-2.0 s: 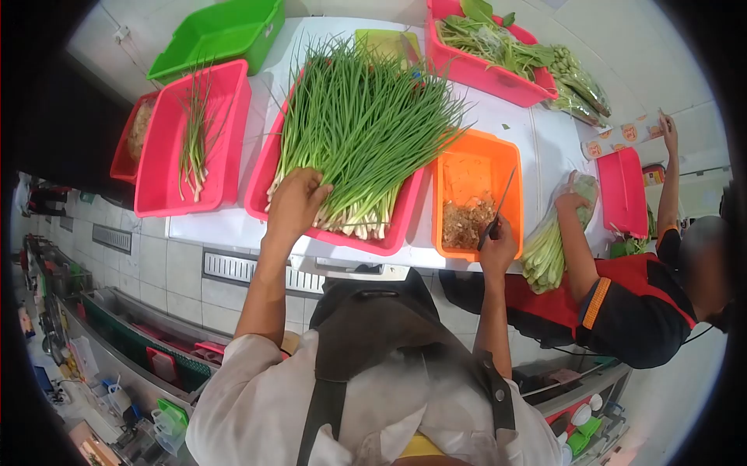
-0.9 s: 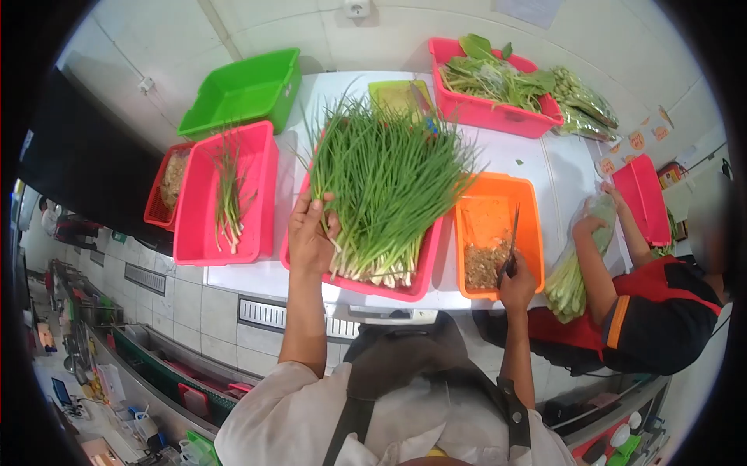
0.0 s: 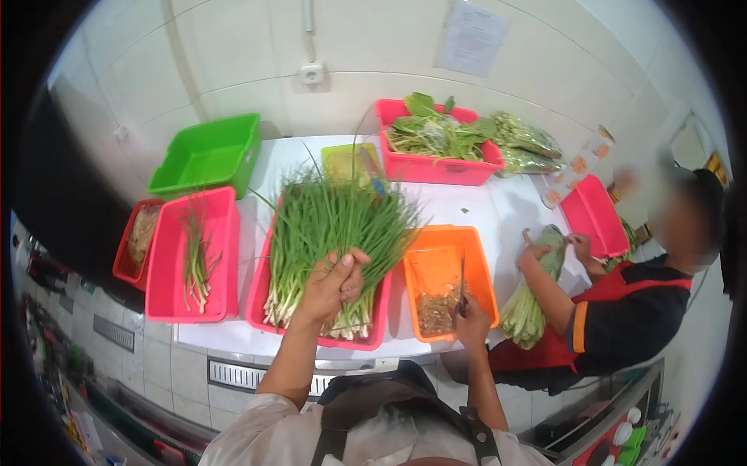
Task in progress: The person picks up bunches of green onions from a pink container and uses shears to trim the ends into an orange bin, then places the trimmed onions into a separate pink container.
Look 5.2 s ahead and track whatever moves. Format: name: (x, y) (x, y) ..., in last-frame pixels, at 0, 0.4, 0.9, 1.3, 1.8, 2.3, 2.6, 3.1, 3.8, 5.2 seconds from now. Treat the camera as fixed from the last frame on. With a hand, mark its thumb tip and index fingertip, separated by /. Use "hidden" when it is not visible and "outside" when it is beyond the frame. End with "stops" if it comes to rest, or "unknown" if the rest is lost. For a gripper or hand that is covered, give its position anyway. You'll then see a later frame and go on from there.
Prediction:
black-handled shears: (462, 294) (487, 305) (492, 306) (480, 311) (488, 312) (478, 313) (484, 311) (488, 309) (484, 306) (479, 326)
green onion sprig: (344, 250) (410, 312) (410, 325) (399, 331) (408, 332) (412, 331) (413, 330) (412, 330) (409, 325) (368, 277)
left hand: (349, 256)/(363, 261) (418, 316)/(425, 329) (413, 330)/(418, 342) (407, 335)/(411, 348) (416, 338)/(415, 344) (419, 338)/(416, 345) (420, 337)/(416, 346) (420, 335)/(418, 344) (420, 331)/(421, 338) (364, 257)/(388, 266)
right hand: (452, 307)/(463, 295) (472, 332)/(473, 299) (478, 329)/(476, 304) (466, 329)/(469, 309) (475, 333)/(486, 303) (466, 328)/(474, 309) (470, 332)/(479, 302) (470, 329)/(483, 294) (468, 319)/(475, 300) (464, 333)/(473, 316)

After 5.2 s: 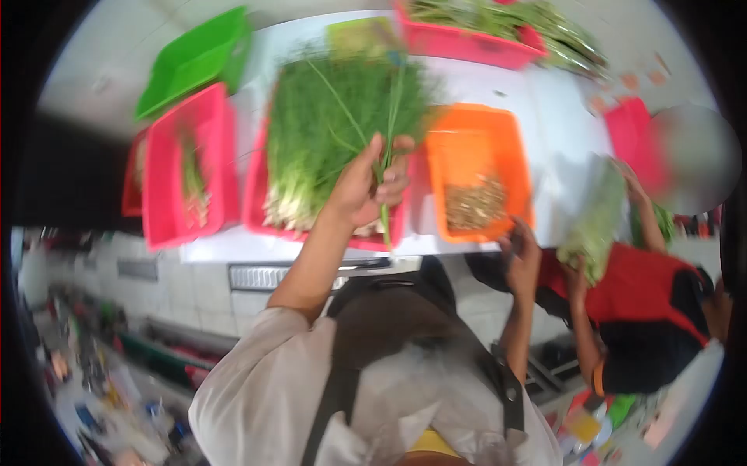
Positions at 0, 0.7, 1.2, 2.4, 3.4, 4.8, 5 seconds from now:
black-handled shears: (517, 233) (510, 206) (506, 205) (455, 215) (511, 226) (520, 222) (517, 227)
green onion sprig: (382, 161) (165, 166) hidden hidden hidden hidden hidden
green onion sprig: hidden hidden (266, 153) (413, 241) (433, 214) (438, 200) (441, 202)
left hand: (375, 134)/(409, 146) (186, 148)/(174, 144) (265, 164)/(265, 165) (424, 250)/(431, 262) (440, 222)/(446, 237) (428, 212)/(420, 208) (432, 214)/(427, 210)
right hand: (499, 239)/(511, 219) (492, 225)/(503, 204) (492, 222)/(502, 201) (433, 234)/(442, 209) (490, 242)/(499, 209) (507, 244)/(511, 210) (503, 239)/(507, 215)

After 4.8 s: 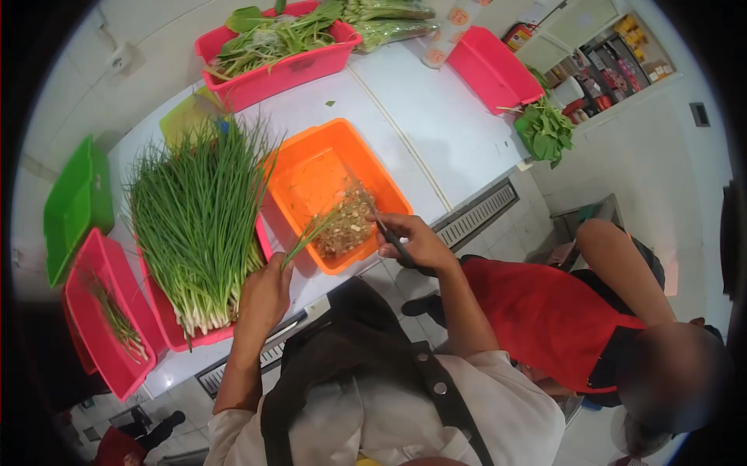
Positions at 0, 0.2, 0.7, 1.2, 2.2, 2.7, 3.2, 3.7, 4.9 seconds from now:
black-handled shears: (381, 225) (383, 230) (369, 237) (377, 238) (380, 257) (411, 239) (377, 246) (388, 230) (350, 203)
green onion sprig: (294, 250) (298, 251) (293, 251) (304, 253) (315, 250) (325, 247) (335, 248) hidden hidden
left hand: (290, 267)/(284, 266) (293, 267)/(290, 264) (301, 259)/(318, 269) (314, 259)/(327, 271) (324, 256)/(329, 263) (329, 254)/(322, 257) (336, 258)/(326, 253) (188, 291)/(201, 285) (152, 289)/(157, 272)
right hand: (377, 253)/(368, 218) (374, 250)/(369, 224) (366, 267)/(356, 239) (371, 267)/(364, 242) (378, 281)/(372, 261) (399, 265)/(397, 237) (374, 272)/(376, 248) (381, 246)/(386, 226) (337, 220)/(339, 200)

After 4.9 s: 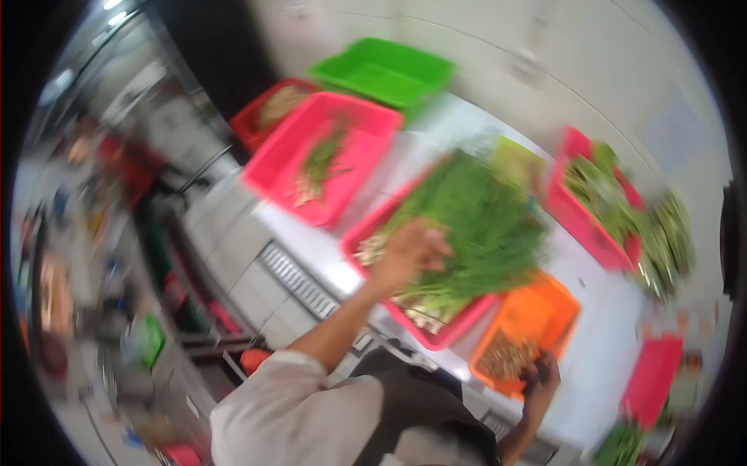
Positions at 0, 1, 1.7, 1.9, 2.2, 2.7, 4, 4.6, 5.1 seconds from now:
black-handled shears: (542, 363) (585, 338) (584, 335) (589, 339) (578, 361) (577, 366) (569, 370) (574, 352) (568, 352)
green onion sprig: hidden (558, 321) (557, 346) (559, 341) (557, 337) hidden (545, 355) (533, 359) (524, 366)
left hand: (432, 236)/(441, 232) (553, 332)/(557, 335) (559, 350)/(559, 354) (557, 345)/(558, 350) (553, 341)/(554, 349) unknown
right hand: (530, 363)/(537, 353) (573, 361)/(572, 340) (574, 352)/(573, 332) (579, 356)/(579, 337) (568, 382)/(567, 362) (569, 391)/(564, 368) (578, 391)/(547, 379) (570, 370)/(564, 347) (564, 372)/(558, 352)

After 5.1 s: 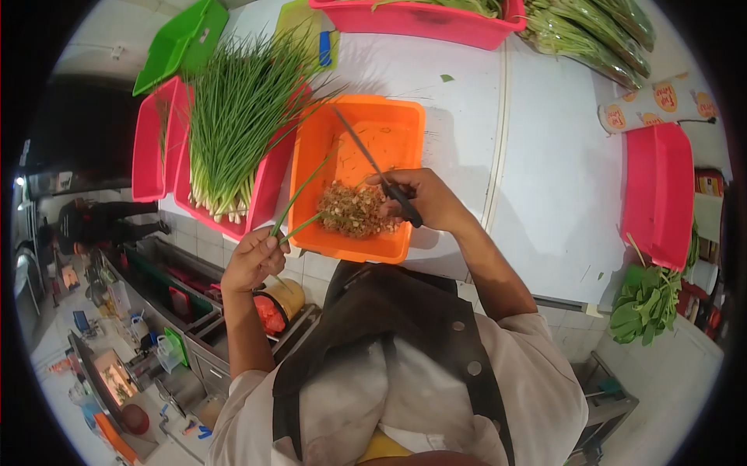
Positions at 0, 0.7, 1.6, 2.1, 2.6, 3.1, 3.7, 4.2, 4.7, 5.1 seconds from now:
black-handled shears: (384, 179) (377, 221) (404, 189) (377, 206) (352, 204) (344, 206) (390, 161) (373, 172) (377, 202) (373, 200)
green onion sprig: (278, 228) (284, 223) (199, 258) (123, 168) hidden hidden hidden hidden hidden hidden
small bunch of green onions: hidden hidden hidden hidden (185, 194) (155, 177) (327, 194) (304, 189) (299, 179) (315, 189)
left hand: (269, 237)/(284, 249) (278, 227)/(292, 239) (178, 231)/(188, 228) (122, 155)/(120, 149) (193, 196)/(190, 192) (159, 184)/(164, 177) (330, 211)/(336, 200) (307, 203)/(314, 206) (302, 192)/(302, 178) (313, 206)/(312, 194)
right hand: (379, 213)/(371, 185) (386, 264)/(366, 221) (412, 220)/(411, 190) (376, 238)/(375, 205) (351, 234)/(348, 200) (339, 231)/(339, 199) (348, 189)/(374, 155) (350, 201)/(362, 166) (361, 242)/(365, 200) (359, 231)/(364, 197)

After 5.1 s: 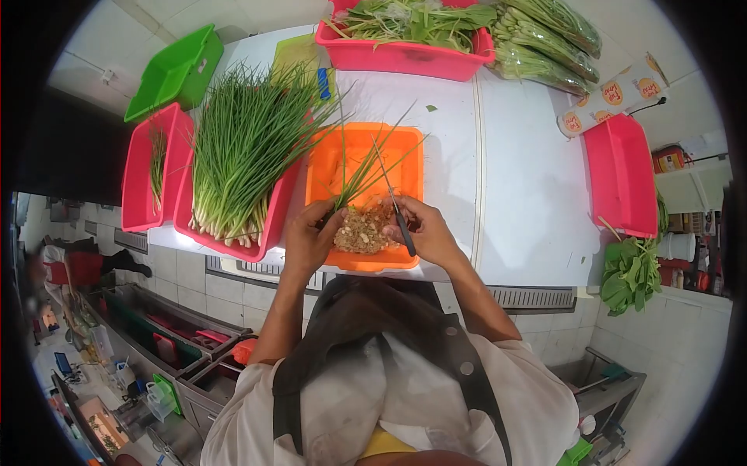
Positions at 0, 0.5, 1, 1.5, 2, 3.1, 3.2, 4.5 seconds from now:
black-handled shears: (394, 205) (391, 208) (396, 203) (396, 207) (403, 200) (402, 197) (401, 197) (421, 204)
small bunch of green onions: (343, 198) (337, 199) (340, 208) (335, 207) (335, 204) (344, 206) (343, 205) (311, 220)
left hand: (344, 212)/(339, 203) (340, 212)/(336, 204) (338, 222)/(336, 219) (333, 219)/(336, 222) (326, 214)/(328, 226) (334, 215)/(328, 231) (333, 214)/(327, 231) (302, 231)/(300, 240)
right hand: (385, 233)/(386, 204) (382, 241)/(384, 209) (382, 231)/(381, 202) (385, 236)/(383, 202) (395, 231)/(389, 197) (399, 234)/(391, 198) (397, 234)/(390, 197) (417, 233)/(407, 198)

